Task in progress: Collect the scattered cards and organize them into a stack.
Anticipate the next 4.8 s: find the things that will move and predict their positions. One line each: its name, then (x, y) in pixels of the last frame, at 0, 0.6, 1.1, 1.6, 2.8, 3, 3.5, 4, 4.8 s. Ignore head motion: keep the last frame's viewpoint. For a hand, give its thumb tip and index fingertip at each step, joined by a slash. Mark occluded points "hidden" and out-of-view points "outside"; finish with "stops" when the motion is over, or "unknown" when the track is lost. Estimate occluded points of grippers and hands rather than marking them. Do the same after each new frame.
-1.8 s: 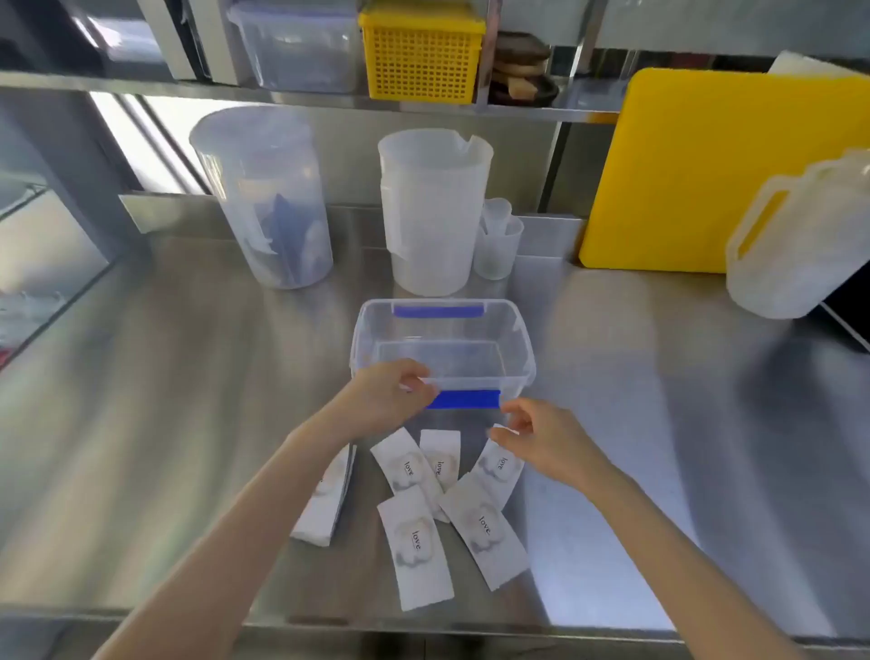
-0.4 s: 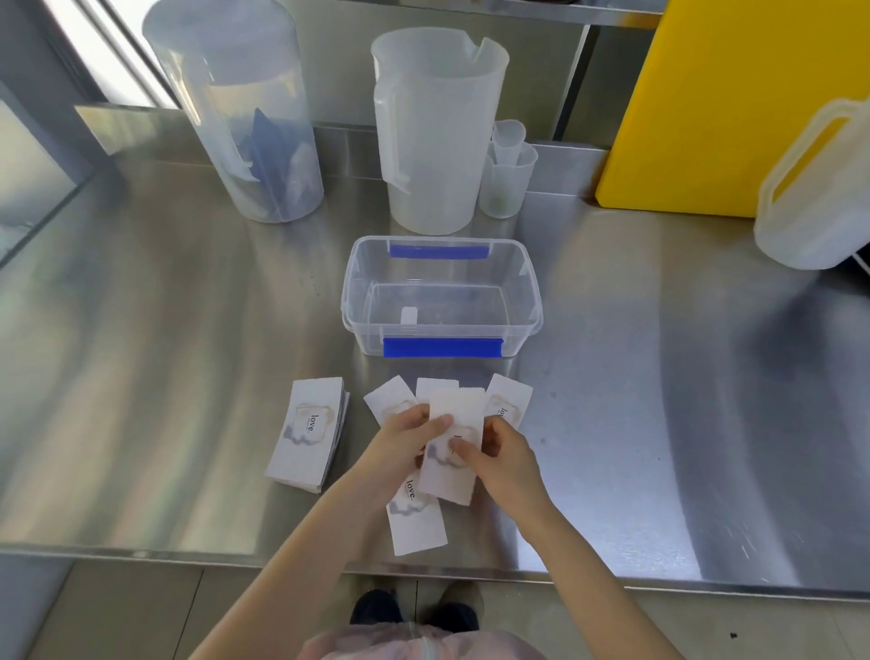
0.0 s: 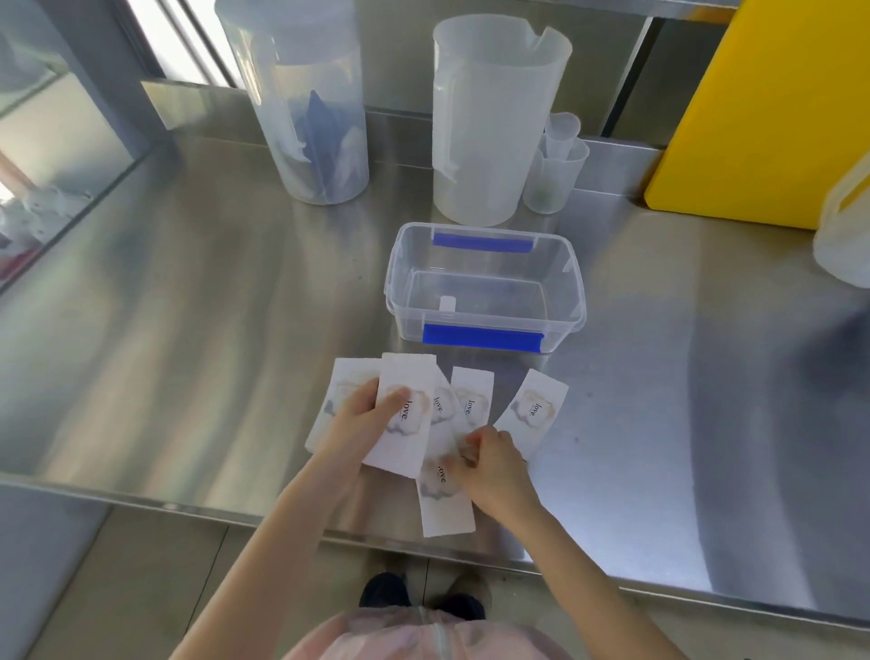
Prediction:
white love card: (404, 414) (373, 422) (366, 423) (338, 413) hidden hidden hidden hidden hidden
white love card: (443, 487) (457, 427) (396, 419) (366, 411) (376, 361) (377, 358) hidden hidden hidden
white love card: (440, 410) (440, 410) (440, 410) (419, 387) (397, 411) (398, 409) hidden hidden hidden
white love card: (472, 401) (472, 401) (472, 401) (472, 401) (466, 412) (468, 411) (457, 419) (450, 423) (450, 434)
white love card: (531, 412) (531, 412) (531, 412) (531, 412) (531, 412) (531, 412) (531, 412) (530, 406) (487, 413)
left hand: (406, 386)/(415, 390) (369, 395)/(380, 386) (385, 399)/(390, 388) (358, 395)/(365, 382) (383, 390)/(389, 377) (382, 388)/(389, 377) (440, 391)/(446, 382) (444, 399)/(445, 391) (450, 398)/(452, 395)
right hand: (445, 451)/(465, 439) (450, 416)/(455, 405) (408, 393)/(417, 377) (425, 399)/(445, 385) (452, 413)/(499, 372) (470, 391)/(488, 364) (455, 376)/(472, 364) (509, 415)/(562, 409) (486, 436)/(506, 416)

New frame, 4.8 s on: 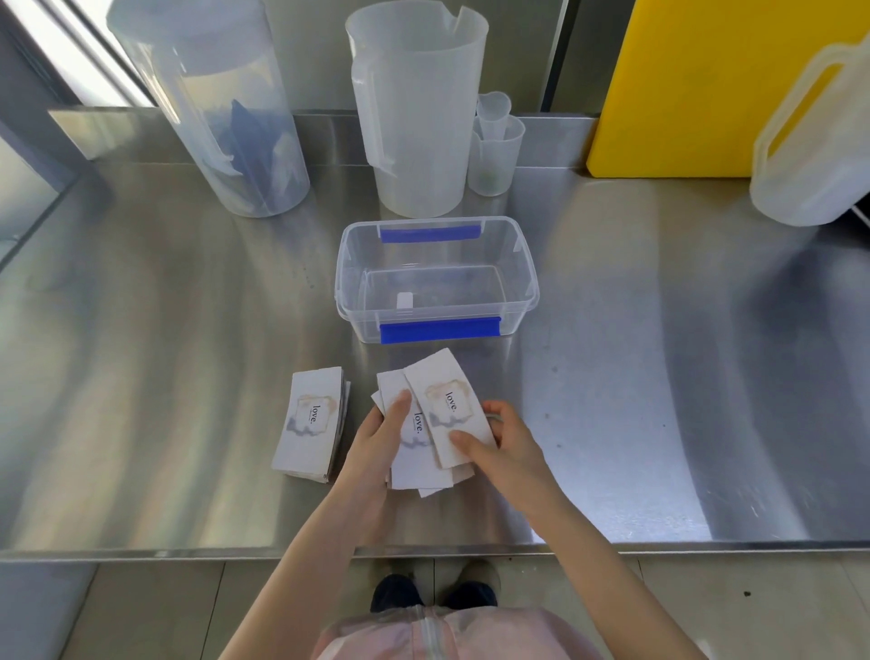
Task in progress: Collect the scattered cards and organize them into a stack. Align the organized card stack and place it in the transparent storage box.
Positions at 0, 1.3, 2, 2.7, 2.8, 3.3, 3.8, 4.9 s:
white love card: (449, 406) (459, 438) (452, 432) (398, 384) (372, 379) (312, 413) hidden hidden
stack of white cards: (311, 422) (311, 422) (311, 422) (311, 422) (311, 422) (311, 422) (317, 432) (433, 415)
left hand: (412, 396)/(416, 392) (432, 435)/(427, 414) (431, 434)/(420, 418) (381, 350)/(382, 351) (360, 345)/(359, 341) (320, 384)/(300, 357) (337, 394)/(340, 410) (429, 451)/(412, 376)
right hand: (453, 428)/(471, 405) (490, 439)/(488, 398) (480, 437)/(478, 404) (416, 386)/(416, 377) (392, 383)/(397, 376) (317, 421)/(334, 414) (337, 438)/(336, 423) (455, 441)/(442, 361)

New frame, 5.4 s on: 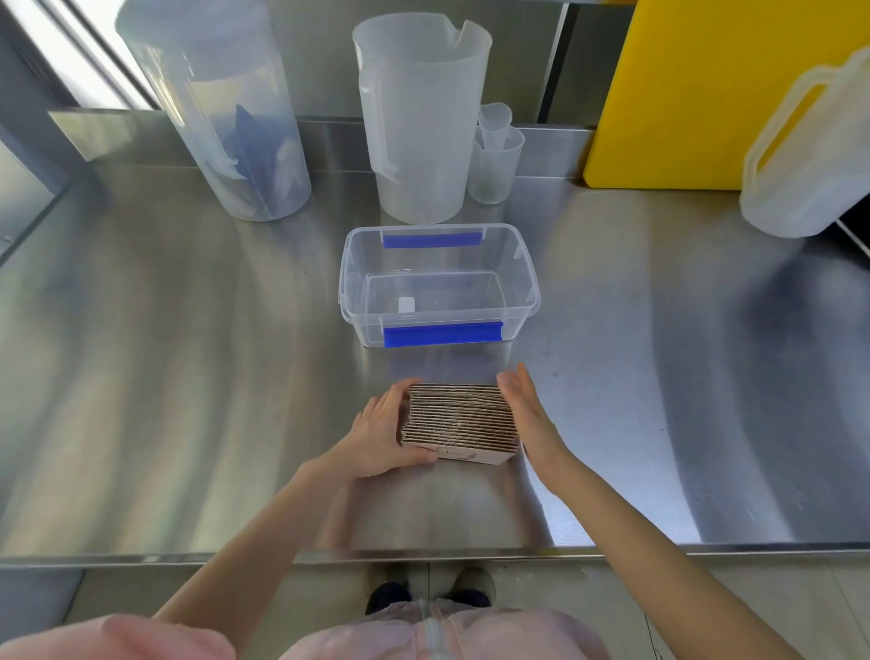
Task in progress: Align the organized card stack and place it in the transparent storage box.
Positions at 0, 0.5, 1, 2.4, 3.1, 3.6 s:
stack of white cards: (459, 422) (459, 418) (455, 416) (395, 263) (364, 252) (360, 257)
left hand: (437, 453)/(421, 380) (441, 449)/(417, 382) (437, 445)/(404, 369) (388, 279)/(382, 250) (349, 273)/(347, 257) (348, 268)/(344, 251)
right hand: (490, 376)/(509, 357) (457, 459)/(497, 373) (456, 457)/(488, 370) (393, 290)/(394, 243) (365, 278)/(378, 286) (366, 280)/(370, 293)

